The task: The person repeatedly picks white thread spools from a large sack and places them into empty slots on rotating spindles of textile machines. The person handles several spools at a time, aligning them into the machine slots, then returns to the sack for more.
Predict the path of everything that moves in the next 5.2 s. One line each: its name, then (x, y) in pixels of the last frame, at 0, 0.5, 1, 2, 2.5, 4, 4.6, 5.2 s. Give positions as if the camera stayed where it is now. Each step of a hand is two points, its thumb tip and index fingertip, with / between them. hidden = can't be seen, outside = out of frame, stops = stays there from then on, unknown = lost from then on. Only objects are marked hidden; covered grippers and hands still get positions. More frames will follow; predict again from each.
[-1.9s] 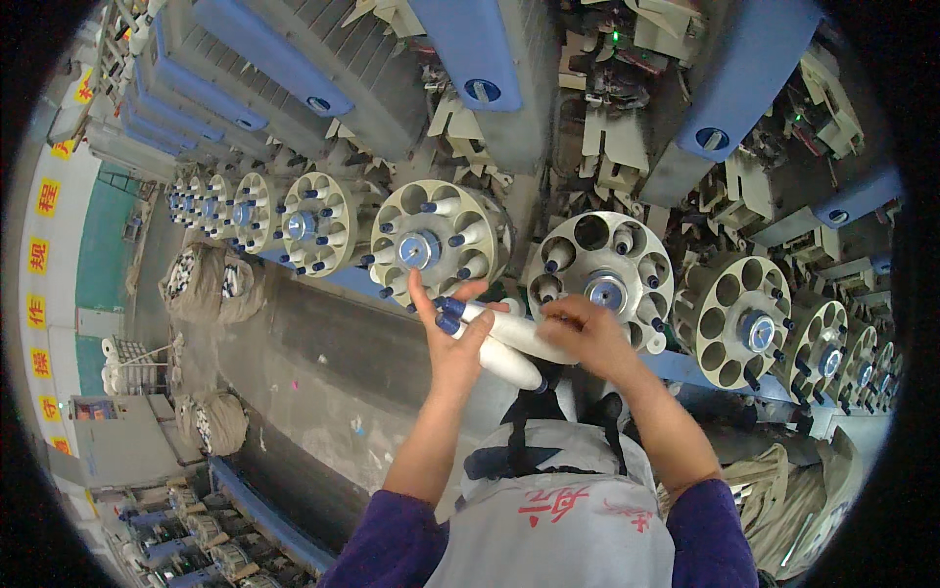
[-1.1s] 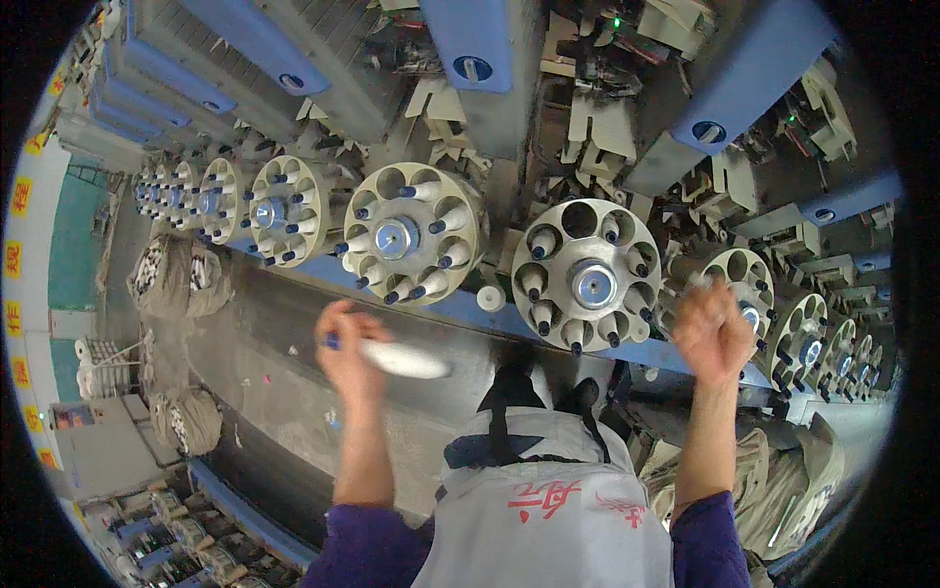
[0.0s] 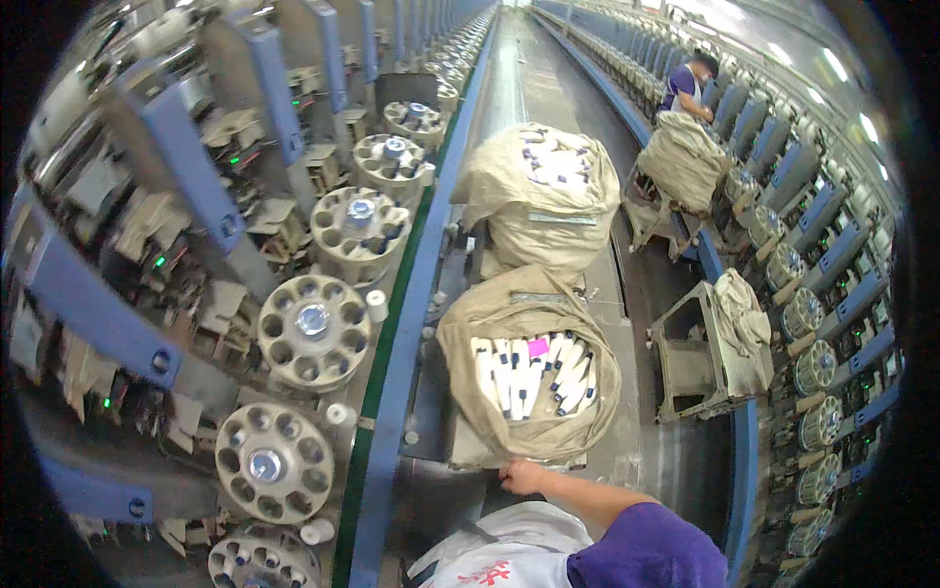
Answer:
cart with sack of blue-tipped spools and pink tag: (529, 367) (527, 334) stops
bunch of blue-tipped white spools: hidden hidden (513, 406) (331, 537) (237, 532) (252, 538) (268, 540) hidden
left hand: (282, 583)/outside (524, 407)/(518, 407) (512, 422)/(522, 417) (312, 555)/(315, 532) (232, 532)/(221, 524) (224, 545)/(224, 538) (222, 552)/(226, 533) (256, 504)/(255, 492)
right hand: (504, 480)/(503, 473) (565, 382)/(566, 372) (584, 376)/(576, 360) (364, 493)/(349, 475) (227, 502)/(240, 508) (233, 521)/(233, 519) (205, 507)/(216, 519) (243, 502)/(253, 503)

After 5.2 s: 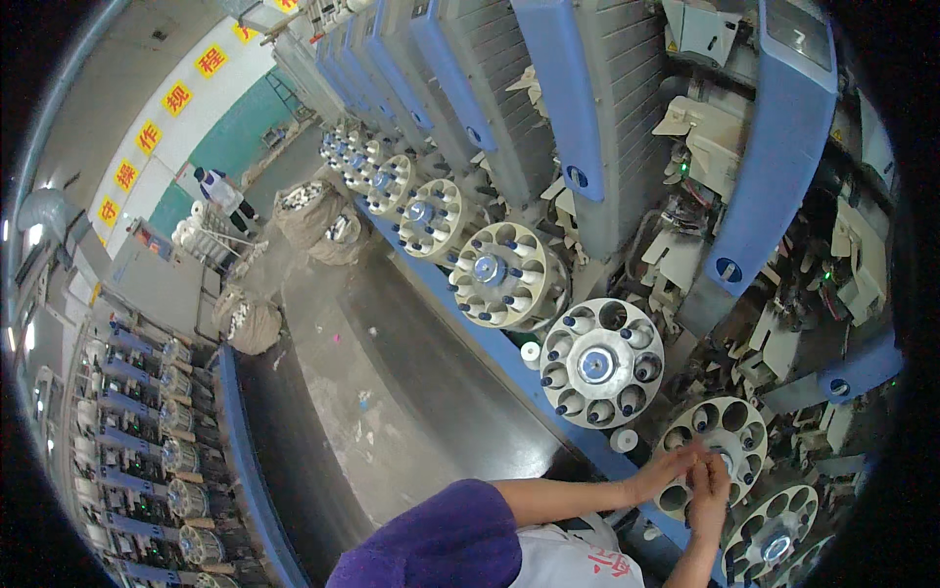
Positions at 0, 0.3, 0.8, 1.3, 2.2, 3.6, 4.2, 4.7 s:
bunch of blue-tipped white spools: hidden hidden hidden hidden outside (666, 502) (588, 502) (702, 521)
left hand: (695, 461)/(702, 453) (688, 481)/(705, 477) (692, 455)/(708, 450) (727, 501)/(748, 488) unknown
right hand: (705, 455)/(699, 463) (703, 480)/(691, 478) (683, 560)/(702, 554) outside outside (707, 512)/(699, 508) (707, 459)/(699, 464) (709, 543)/(696, 522)

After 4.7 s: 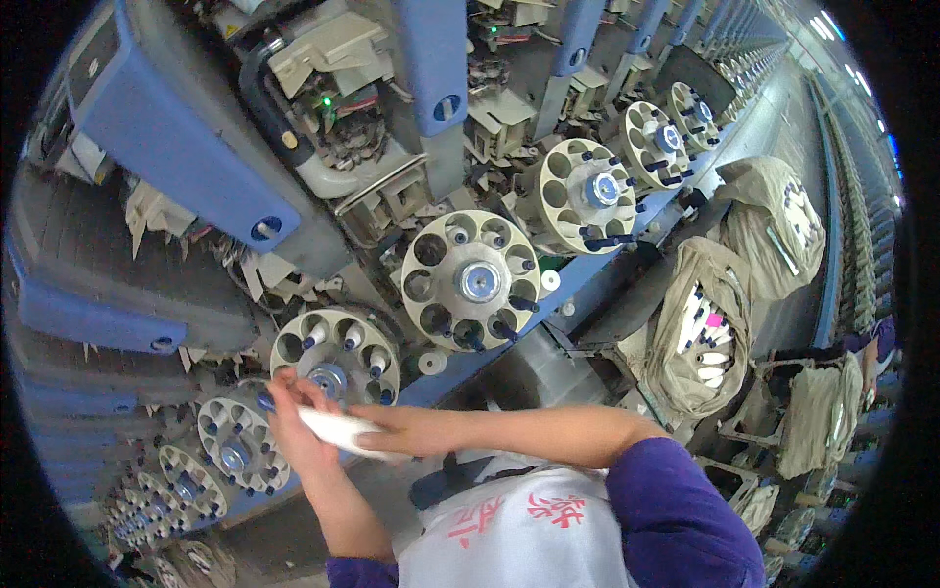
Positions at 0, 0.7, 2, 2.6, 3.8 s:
bunch of blue-tipped white spools: (338, 429) (389, 282) hidden hidden hidden
bunch of blue-tipped white spools: hidden hidden hidden (706, 367) (610, 275)
left hand: (271, 384)/(289, 375) (374, 260)/(374, 261) (676, 339)/(681, 338) (678, 341)/(673, 329) (588, 287)/(590, 263)
right hand: (366, 423)/(358, 420) (483, 272)/(483, 267) (694, 387)/(691, 389) (707, 364)/(704, 369) (716, 284)/(716, 265)

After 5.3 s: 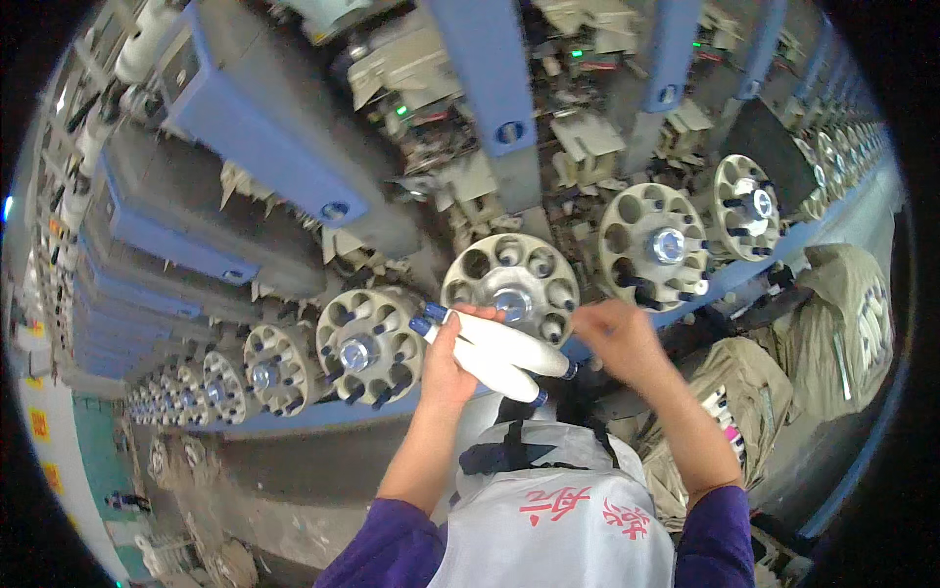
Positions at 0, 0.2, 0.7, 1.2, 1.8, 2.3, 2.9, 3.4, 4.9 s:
cart with sack of blue-tipped spools and pink tag: (730, 412) (730, 412) (730, 412) (730, 412) (730, 412) (717, 439) (726, 474) (712, 422) (628, 445)
bunch of blue-tipped white spools: (496, 353) (588, 342) (618, 234) (635, 236) (585, 267) (726, 408) hidden hidden hidden
left hand: (444, 317)/(461, 312) (564, 293)/(577, 295) (622, 212)/(612, 206) (641, 257)/(623, 231) (611, 247)/(606, 226) (733, 364)/(732, 354) (693, 528)/(711, 525) (694, 485)/(683, 485) (628, 518)/(632, 508)
right hand: (573, 312)/(574, 296) (605, 331)/(610, 315) (661, 229)/(647, 231) (674, 217)/(665, 229) (679, 252)/(683, 244) (661, 491)/(661, 489) outside outside outside

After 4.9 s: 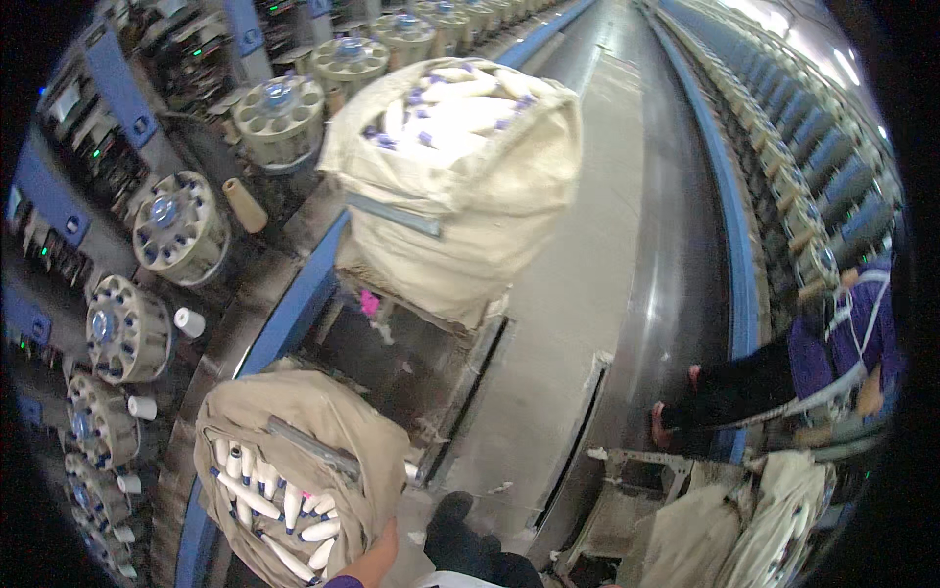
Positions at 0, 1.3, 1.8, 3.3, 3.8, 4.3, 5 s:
cart with sack of blue-tipped spools and pink tag: (298, 478) hidden hidden (176, 492) stops
cart with full sack of purple-tipped spools: (452, 179) (472, 192) (528, 105) stops
bunch of purple-tipped white spools: hidden hidden (495, 104) (221, 62) (277, 39) (297, 19) (305, 13)
left hand: (390, 543)/(390, 529) (392, 153)/(388, 151) (400, 88)/(404, 86) (200, 26)/(214, 25) (241, 2)/(254, 0) outside outside
right hand: (587, 586)/(585, 582) (541, 206)/(547, 202) (532, 74)/(535, 84) (251, 37)/(248, 55) (327, 34)/(328, 38) (377, 21)/(397, 39) (409, 88)/(407, 100)

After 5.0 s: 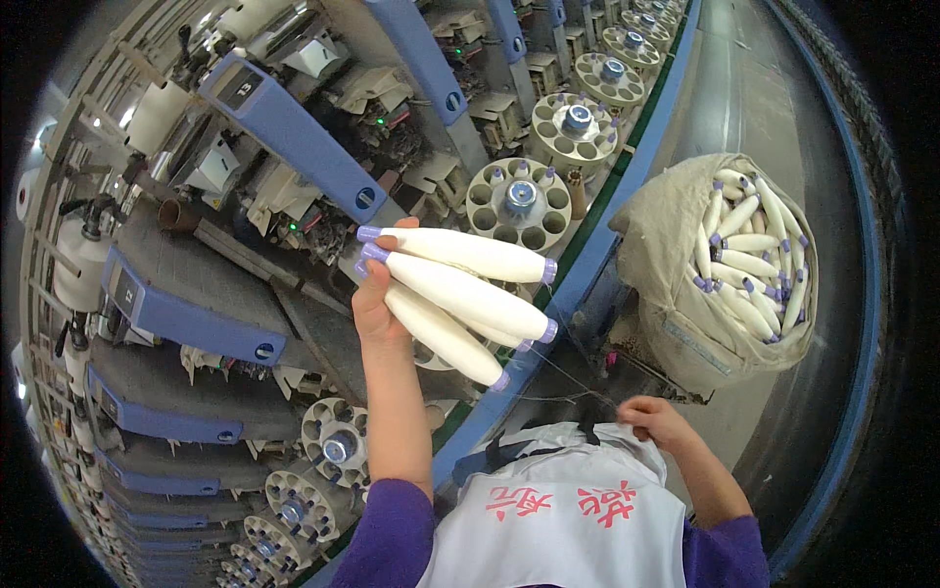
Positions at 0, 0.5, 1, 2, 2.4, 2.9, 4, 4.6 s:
bunch of purple-tipped white spools: (458, 298) (467, 295) (427, 303) (452, 298) (452, 298) (452, 298) (452, 298) hidden
bunch of purple-tipped white spools: hidden hidden hidden hidden hidden hidden (803, 217) (495, 238)
left hand: (371, 262)/(394, 238) (392, 242)/(419, 220) (361, 264)/(385, 249) (401, 296)/(406, 287) (434, 340)/(427, 338) (670, 252)/(673, 241) (798, 262)/(810, 233) (409, 189)/(437, 189)
right hand: (619, 408)/(613, 404) (660, 419)/(665, 409) (667, 415)/(667, 418) (383, 262)/(389, 268) (436, 320)/(440, 310) (768, 313)/(776, 300) (813, 225)/(816, 215) (519, 202)/(517, 227)

